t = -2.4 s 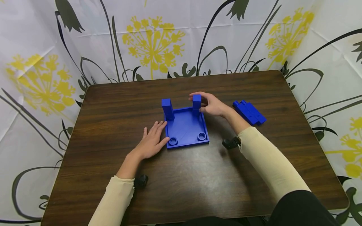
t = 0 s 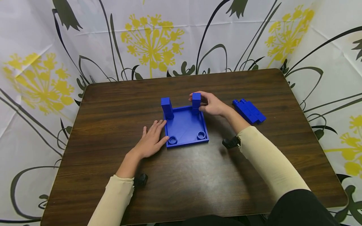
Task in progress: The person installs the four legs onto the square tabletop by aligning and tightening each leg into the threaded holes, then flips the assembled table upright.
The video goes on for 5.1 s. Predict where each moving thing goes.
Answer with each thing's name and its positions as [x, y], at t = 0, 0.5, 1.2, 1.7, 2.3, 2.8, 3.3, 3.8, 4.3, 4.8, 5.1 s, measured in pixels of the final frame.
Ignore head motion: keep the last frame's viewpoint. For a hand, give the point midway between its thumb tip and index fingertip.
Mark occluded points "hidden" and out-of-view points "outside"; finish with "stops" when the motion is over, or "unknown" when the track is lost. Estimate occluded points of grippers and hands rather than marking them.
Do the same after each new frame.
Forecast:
right hand: [188, 102] [187, 103] [187, 104] [187, 104] [188, 105] [188, 104] [191, 102] [231, 108] [236, 114] [235, 117] [236, 118]

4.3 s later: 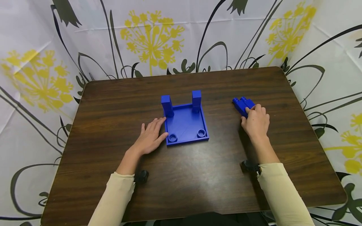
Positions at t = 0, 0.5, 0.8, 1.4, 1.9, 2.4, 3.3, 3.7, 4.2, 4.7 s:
blue square table leg: [244, 110] [241, 114] [242, 114] [247, 107] [219, 105] [179, 124] [169, 132] stops
right hand: [237, 112] [235, 115] [236, 116] [237, 105] [211, 102] [170, 121] [159, 132] stops

